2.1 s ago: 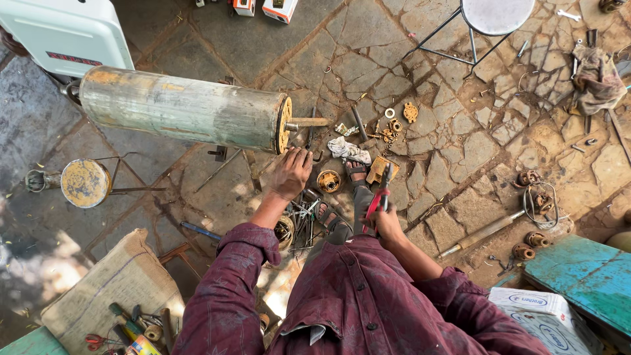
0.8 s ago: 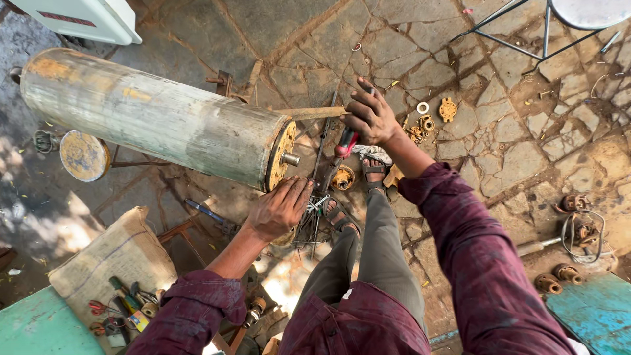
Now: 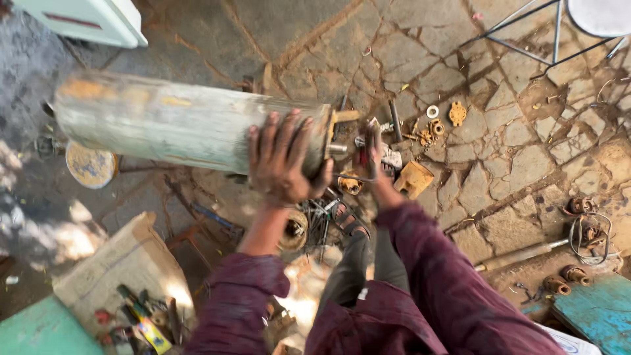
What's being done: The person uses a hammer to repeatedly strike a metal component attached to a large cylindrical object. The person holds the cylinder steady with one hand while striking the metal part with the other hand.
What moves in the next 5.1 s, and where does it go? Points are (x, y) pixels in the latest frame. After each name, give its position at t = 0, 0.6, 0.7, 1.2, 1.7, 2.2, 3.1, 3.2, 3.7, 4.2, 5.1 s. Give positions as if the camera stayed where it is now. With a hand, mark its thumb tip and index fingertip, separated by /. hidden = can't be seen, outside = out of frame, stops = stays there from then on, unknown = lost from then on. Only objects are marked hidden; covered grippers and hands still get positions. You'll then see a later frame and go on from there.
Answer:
red-handled pliers: (368, 155) (366, 221) (361, 211) (380, 224) (405, 203) (413, 181) (378, 137) (380, 137) (382, 150) (399, 219) (437, 185)
large metal cylinder: (192, 123) (208, 125) (197, 122) (197, 122) (197, 122) (197, 122) (197, 122) (197, 122) (199, 122) (209, 127) (202, 127)
left hand: (326, 158)/(306, 119) (316, 170)/(307, 136) (321, 188)/(330, 160) (344, 174)/(343, 163) (334, 179)/(343, 166) (336, 183)/(344, 171) (344, 189)/(355, 174) (346, 186)/(360, 170) (342, 157)/(352, 138) (334, 186)/(350, 133) (366, 145)/(369, 138)
right hand: (357, 146)/(368, 126) (355, 246)/(357, 248) (355, 243)/(355, 244) (377, 253)/(367, 251) (396, 228)/(389, 224) (403, 206)/(402, 184) (379, 118)/(378, 109) (378, 116)/(380, 107) (393, 135)/(385, 127) (390, 243)/(386, 250) (423, 205)/(421, 203)

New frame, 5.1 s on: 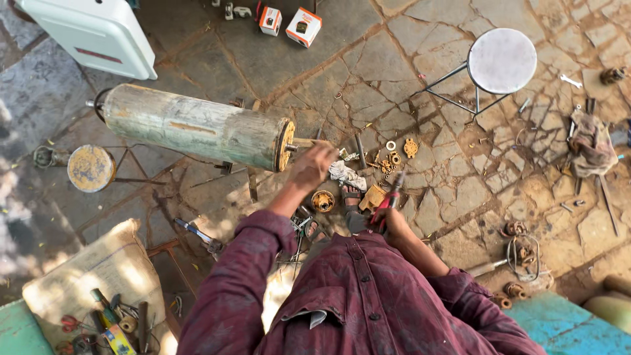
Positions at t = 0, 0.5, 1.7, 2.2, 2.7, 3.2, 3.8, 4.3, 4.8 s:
red-handled pliers: (388, 199) (387, 179) (342, 110) (344, 103) (351, 114) (341, 168) (361, 112) (350, 101) (345, 115)
L-shaped hex key: hidden hidden hidden hidden hidden (318, 160) (327, 139) (325, 133) (326, 150)
left hand: (329, 157)/(333, 152) (307, 149)/(311, 142) (308, 139)/(307, 144) (313, 138)/(312, 140) (316, 145)/(318, 134) (315, 141)/(309, 136) (309, 144)/(301, 153) (312, 140)/(305, 148) (320, 138)/(312, 141)
right hand: (377, 216)/(376, 214) (380, 194)/(377, 196) (342, 88)/(338, 94) (336, 86)/(331, 86) (342, 104)/(350, 94) (340, 184)/(341, 175) (361, 104)/(359, 96) (344, 83)/(342, 78) (344, 89)/(347, 84)

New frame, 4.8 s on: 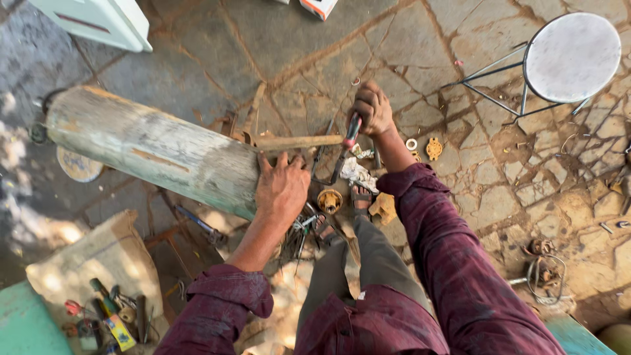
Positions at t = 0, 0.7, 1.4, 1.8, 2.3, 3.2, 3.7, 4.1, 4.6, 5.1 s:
red-handled pliers: (350, 138) (358, 143) (364, 142) (341, 209) (334, 217) hidden hidden hidden (206, 156) (231, 152)
short heavy hammer: (378, 158) (378, 158) (378, 158) (378, 158) (378, 158) (378, 158) (366, 145) (367, 179) (331, 194) (350, 205)
large metal cylinder: (166, 150) (159, 153) (154, 135) (162, 144) (155, 146) stops
L-shaped hex key: (320, 179) (322, 180) (331, 175) (326, 170) (271, 203) hidden hidden hidden hidden hidden
left hand: (311, 174)/(303, 171) (283, 198)/(281, 168) (284, 204)/(271, 176) (274, 215)/(262, 190) (310, 229)/(315, 201) (258, 182)/(247, 177) (256, 129)/(243, 131) unknown
right hand: (354, 100)/(357, 101) (356, 112)/(363, 105) (357, 127)/(364, 116) (327, 229)/(331, 215) (327, 221)/(337, 211) (380, 206)/(385, 197) (355, 168)/(353, 159) (360, 187)/(370, 189) (327, 232)/(307, 246) (344, 227)/(318, 244)

